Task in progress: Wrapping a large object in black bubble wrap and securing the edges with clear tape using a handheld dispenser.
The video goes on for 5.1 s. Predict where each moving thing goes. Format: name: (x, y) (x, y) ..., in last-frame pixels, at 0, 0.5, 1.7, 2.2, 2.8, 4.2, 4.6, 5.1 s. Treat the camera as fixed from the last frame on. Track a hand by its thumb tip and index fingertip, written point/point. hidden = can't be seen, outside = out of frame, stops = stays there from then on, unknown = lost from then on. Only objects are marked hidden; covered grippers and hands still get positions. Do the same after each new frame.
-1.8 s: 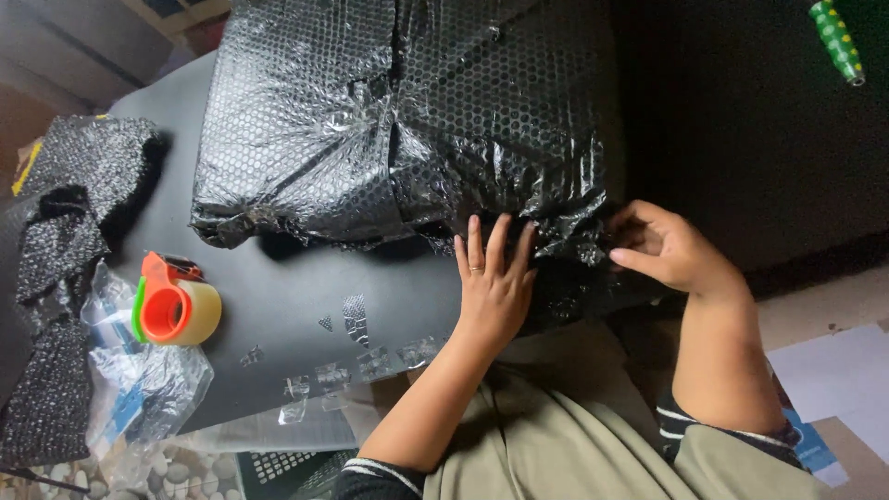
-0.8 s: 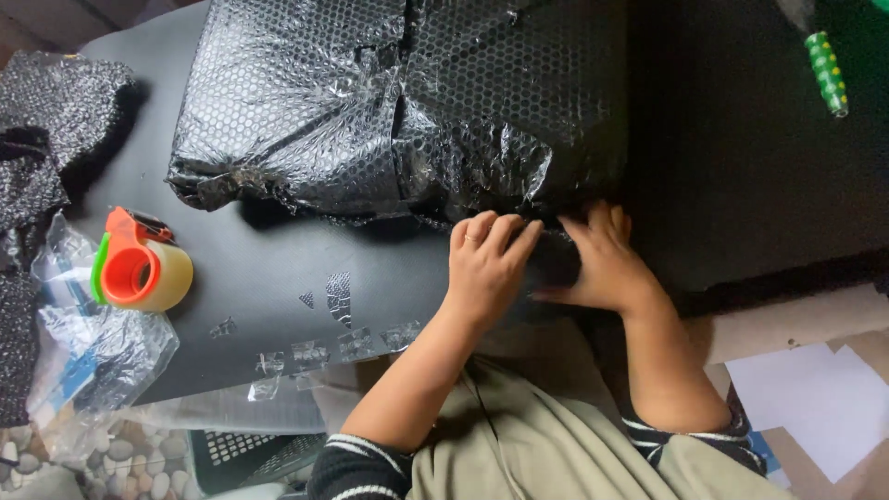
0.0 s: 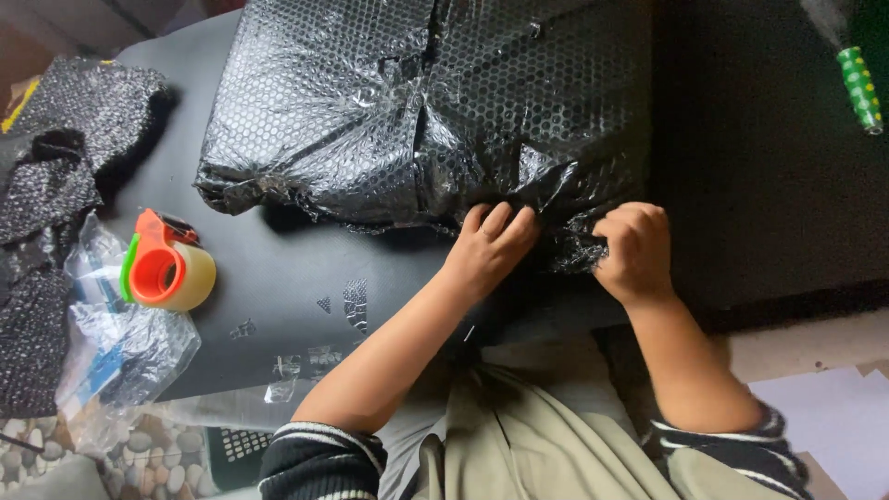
left hand: (532, 232)/(537, 222) (523, 223)/(537, 212) (523, 209)/(529, 203) (519, 217)/(521, 202) (525, 218)/(530, 211) (524, 191)/(525, 195) (522, 192)/(522, 193) (311, 334)/(304, 331)
right hand: (600, 228)/(587, 228) (567, 218)/(550, 203) (552, 223)/(557, 207) (554, 226)/(551, 211) (555, 207)/(541, 199) (556, 190)/(550, 198) (543, 205)/(549, 200) (545, 196)/(556, 206)

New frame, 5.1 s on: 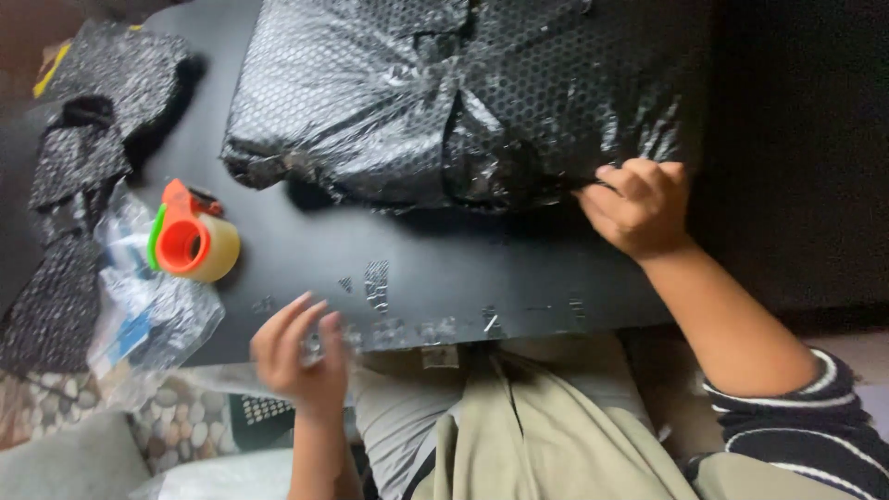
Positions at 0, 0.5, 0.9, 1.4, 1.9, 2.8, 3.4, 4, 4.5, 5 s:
large black bubble-wrapped package: (469, 81) (466, 99) (456, 105) (483, 66) (491, 59) (500, 50) (492, 44) (489, 51) (433, 100) (403, 129)
strip of clear tape: (303, 356) (304, 355) (297, 352) (249, 361) hidden hidden hidden hidden hidden hidden
left hand: (329, 314)/(322, 311) (297, 376)/(305, 371) (289, 370)/(291, 373) (246, 385)/(246, 399) (535, 257)/(516, 261) (571, 176)/(564, 155) (557, 187)/(570, 172) (546, 233)/(551, 190) (474, 376)/(400, 282) (431, 321)/(351, 266)
right hand: (579, 185)/(590, 195) (578, 181)/(592, 193) (578, 182)/(591, 195) (575, 186)/(587, 193) (585, 188)/(596, 194) (592, 185)/(588, 185) (579, 215)/(574, 180) (712, 177)/(737, 123) (507, 335)/(538, 260) (588, 102)/(604, 103)

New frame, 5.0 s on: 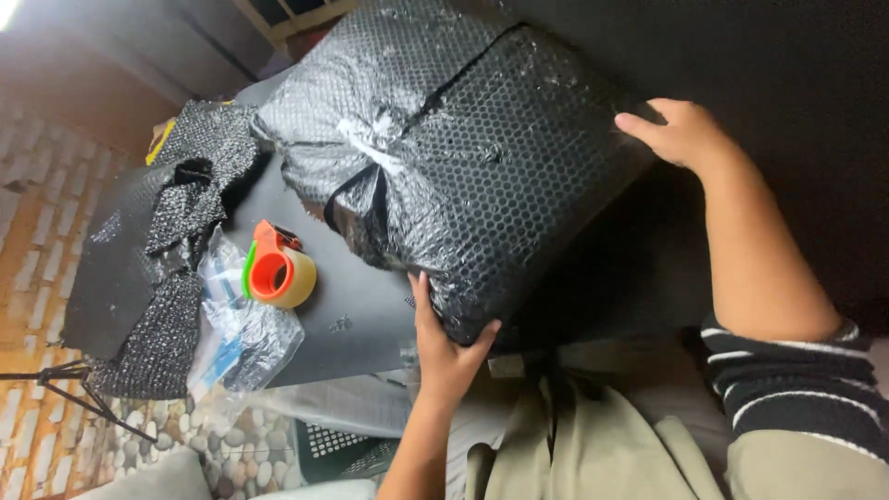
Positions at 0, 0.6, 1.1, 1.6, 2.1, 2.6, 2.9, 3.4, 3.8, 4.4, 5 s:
large black bubble-wrapped package: (458, 160) (544, 154) (551, 146) (548, 144) (537, 139) (534, 133) (532, 132) (529, 133) (495, 144) (473, 163) (472, 163)
left hand: (493, 328)/(419, 279) (387, 251)/(334, 216) (403, 273)/(401, 219) (530, 286)/(525, 256) (522, 266)/(522, 268) (513, 215)/(517, 211) (506, 203)/(512, 200) (488, 207)/(489, 202) (375, 387)/(364, 381) (417, 387)/(420, 378) (421, 384)/(419, 384)
right hand: (622, 121)/(638, 122) (500, 415)/(457, 352) (624, 285)/(625, 225) (577, 227)/(567, 232) (568, 291)/(557, 230) (559, 206)/(564, 211) (553, 201)/(561, 199) (529, 219)/(517, 206) (514, 223)/(513, 206) stops

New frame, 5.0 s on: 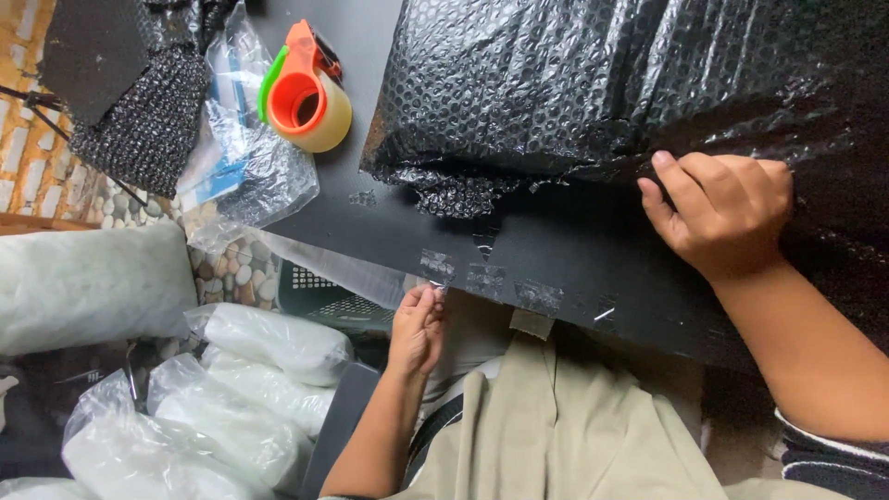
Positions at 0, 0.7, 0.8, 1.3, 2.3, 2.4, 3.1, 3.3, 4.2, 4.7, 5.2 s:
large black bubble-wrapped package: (639, 67) (736, 60) (748, 60) (804, 58) (801, 26) (798, 18) (793, 78) (767, 75) (773, 85) (766, 58) (741, 34)
strip of clear tape: (436, 272) (399, 324) (461, 306) (649, 182) (630, 159) (623, 157) (802, 184) stops
left hand: (430, 293)/(428, 291) (377, 320)/(376, 316) (444, 313)/(435, 306) (647, 192)/(663, 155) (454, 98)/(400, 47) (454, 94)/(399, 45) (465, 270)/(471, 248) (479, 289)/(474, 289) (529, 264)/(545, 262) (527, 244)/(538, 234) (515, 222)/(488, 215)
right hand: (644, 176)/(657, 163) (685, 179)/(691, 153) (716, 181)/(717, 150) (736, 186)/(738, 130) (650, 187)/(664, 141) (647, 194)/(652, 148) (610, 328)/(588, 309) (571, 314)/(559, 277) (584, 289)/(580, 297) (567, 249)/(563, 253) (548, 189)/(566, 156)

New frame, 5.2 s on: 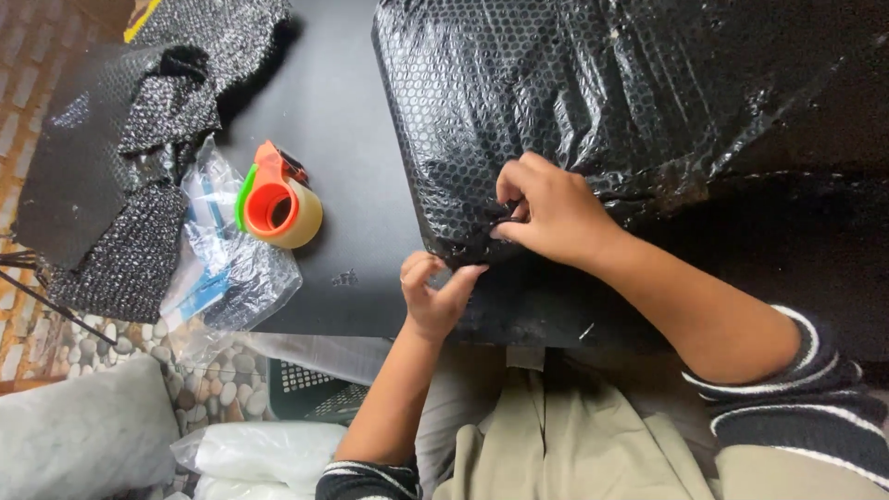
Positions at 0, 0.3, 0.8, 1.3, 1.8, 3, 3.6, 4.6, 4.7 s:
large black bubble-wrapped package: (604, 90) (595, 102) (586, 141) (580, 158) (584, 163) (581, 143) (589, 116) (623, 117) (617, 116)
strip of clear tape: (525, 349) (525, 349) (525, 349) (523, 343) (523, 344) (492, 239) (478, 235) hidden hidden
left hand: (480, 267)/(455, 265) (481, 264)/(479, 240) (480, 265)/(473, 241) (478, 266)/(474, 242) (480, 264)/(475, 243) (480, 284)/(473, 240) (481, 261)/(455, 244) (397, 228)/(393, 196) (387, 223)/(383, 191)
right hand: (499, 232)/(506, 202) (495, 231)/(505, 200) (525, 319)/(526, 298) (523, 325)/(527, 317) (523, 327)/(531, 328) (487, 234)/(496, 223) (482, 247)/(486, 227) unknown

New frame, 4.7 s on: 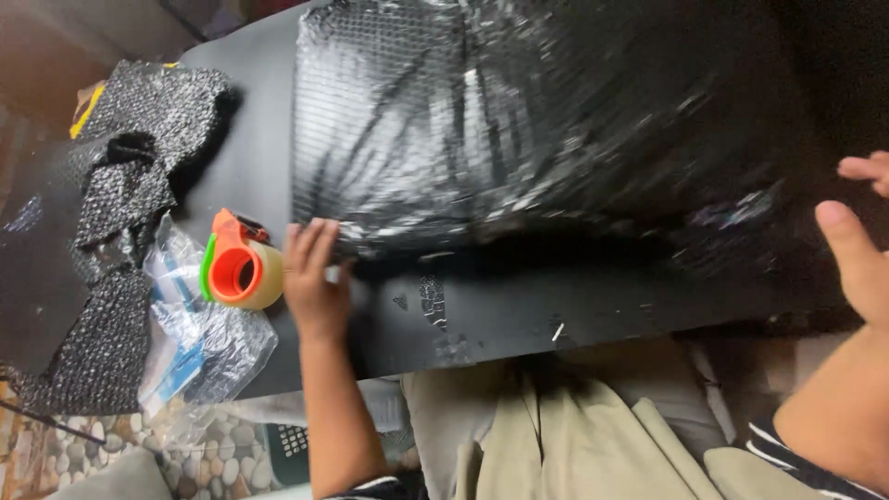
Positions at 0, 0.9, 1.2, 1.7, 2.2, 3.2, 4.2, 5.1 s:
large black bubble-wrapped package: (539, 118) (519, 130) (526, 115) (528, 112) (527, 112) (523, 112) (522, 154) (518, 161)
left hand: (347, 257)/(335, 227) (636, 282)/(660, 268) (635, 282)/(655, 279) (655, 285)/(666, 276) (656, 277)/(657, 278) (664, 243)/(655, 237) (440, 385)/(436, 368) (457, 365)/(457, 366)

